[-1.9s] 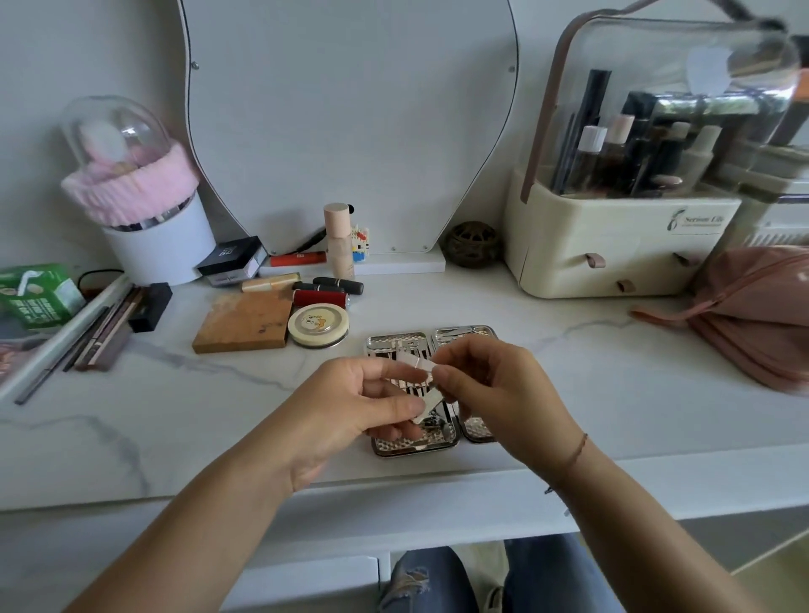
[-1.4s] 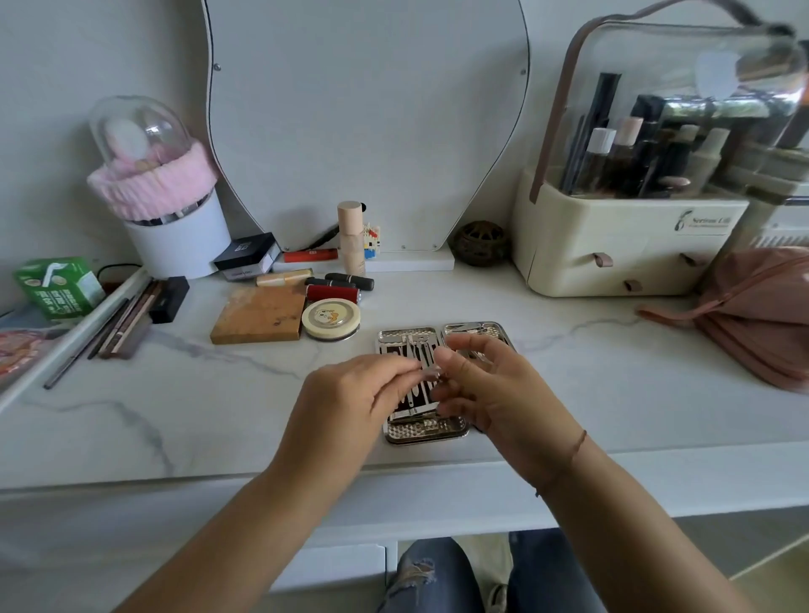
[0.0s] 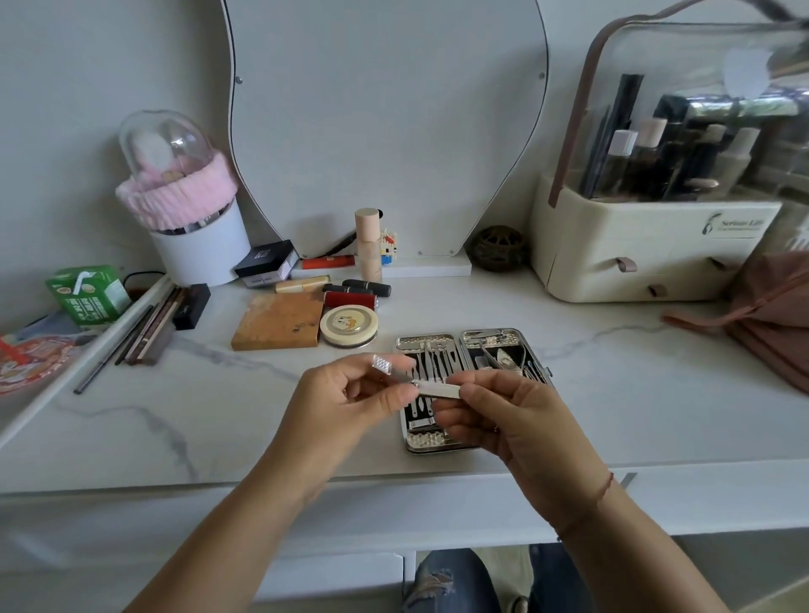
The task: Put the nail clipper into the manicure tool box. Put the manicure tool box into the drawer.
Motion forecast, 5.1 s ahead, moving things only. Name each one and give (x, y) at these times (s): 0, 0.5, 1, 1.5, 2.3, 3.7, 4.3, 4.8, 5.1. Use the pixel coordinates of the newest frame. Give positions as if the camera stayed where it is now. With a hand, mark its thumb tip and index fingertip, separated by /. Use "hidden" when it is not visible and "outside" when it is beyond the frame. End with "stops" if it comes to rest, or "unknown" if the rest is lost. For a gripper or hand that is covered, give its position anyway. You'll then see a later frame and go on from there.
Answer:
silver nail clipper: (421, 386) (406, 430) (417, 432) (430, 429) (445, 434) (446, 433) hidden hidden hidden
gold manicure tool box: (465, 373) (465, 373) (465, 373) (465, 373) (465, 373) (465, 373) (536, 381) stops
left hand: (417, 387)/(418, 367) (402, 430)/(405, 421) (413, 433)/(411, 421) (434, 432)/(429, 405) (439, 421)/(438, 408) (381, 352)/(395, 355) (514, 360)/(524, 350) (560, 415)/(538, 352) (566, 426)/(538, 354)
right hand: (464, 386)/(446, 382) (499, 391)/(487, 388) (496, 400)/(483, 400) (496, 398)/(483, 399) (493, 400)/(483, 398) (558, 372)/(551, 355) (568, 356)/(545, 373) (542, 380)/(539, 375) (543, 386)/(543, 377)

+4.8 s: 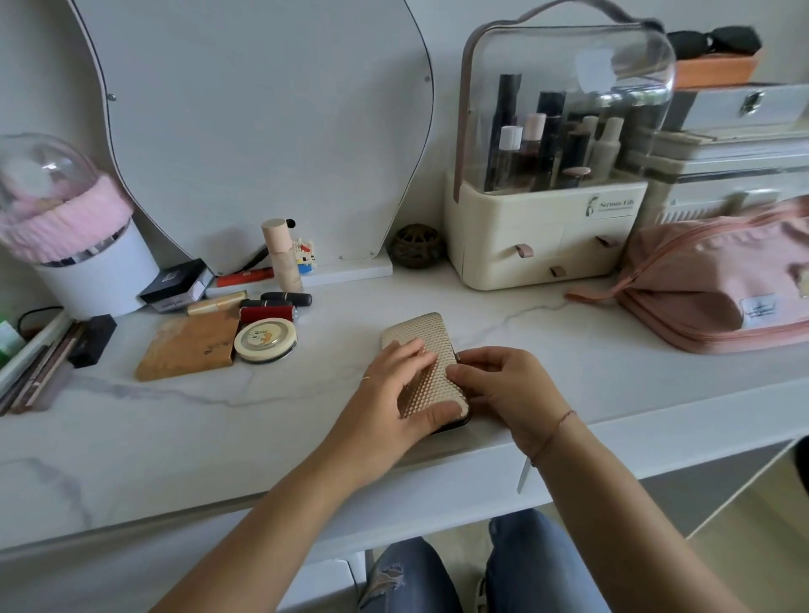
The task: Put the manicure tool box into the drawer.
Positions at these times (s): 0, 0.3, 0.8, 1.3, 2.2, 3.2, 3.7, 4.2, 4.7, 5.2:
gold manicure tool box: (427, 369) (429, 371) (431, 377) (430, 383) (430, 383) (430, 383) (430, 383) (429, 383) (603, 411) outside
white vanity drawer: (702, 430) (702, 430) (702, 430) (702, 430) (742, 433) outside outside stops
left hand: (455, 401)/(440, 343) (461, 410)/(441, 345) (470, 413)/(444, 350) (615, 481)/(588, 426) (610, 478)/(589, 421) outside (693, 556)/(662, 526) (418, 373)/(399, 378) (597, 393)/(569, 343) outside
right hand: (445, 370)/(447, 364) (448, 375)/(450, 366) (457, 385)/(459, 371) (655, 460)/(646, 462) (710, 491)/(653, 484) outside outside (451, 375)/(461, 356) (625, 377)/(615, 386) outside

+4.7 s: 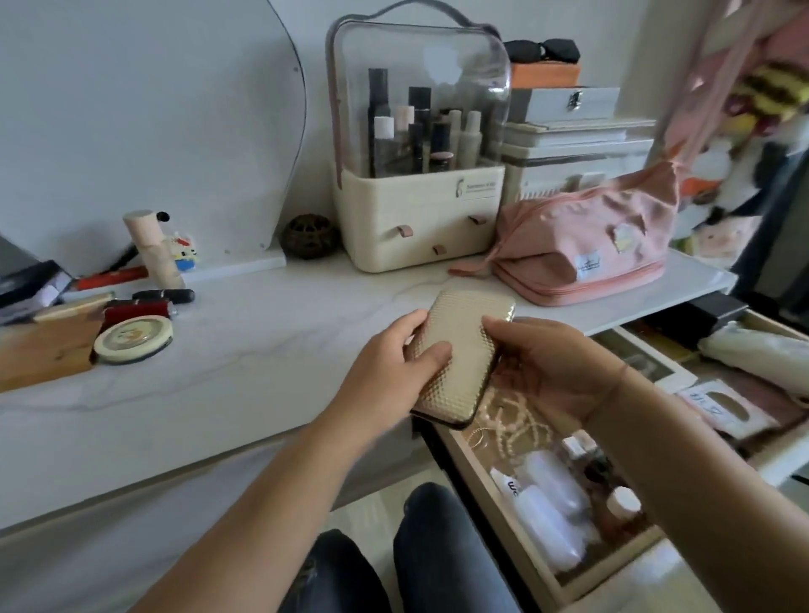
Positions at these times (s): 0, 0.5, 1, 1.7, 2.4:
gold manicure tool box: (460, 354) (650, 364) (619, 354) (642, 368) (642, 368)
white vanity drawer: (676, 455) (676, 455) (676, 455) (676, 455) (659, 442)
left hand: (451, 338)/(432, 300) (674, 400)/(629, 338) (610, 373)/(598, 353) (687, 431)/(653, 390) (630, 520)/(604, 387)
right hand: (478, 323)/(472, 333) (669, 353)/(666, 340) (640, 355)/(636, 342) (738, 374)/(762, 341) (649, 498)/(737, 419)

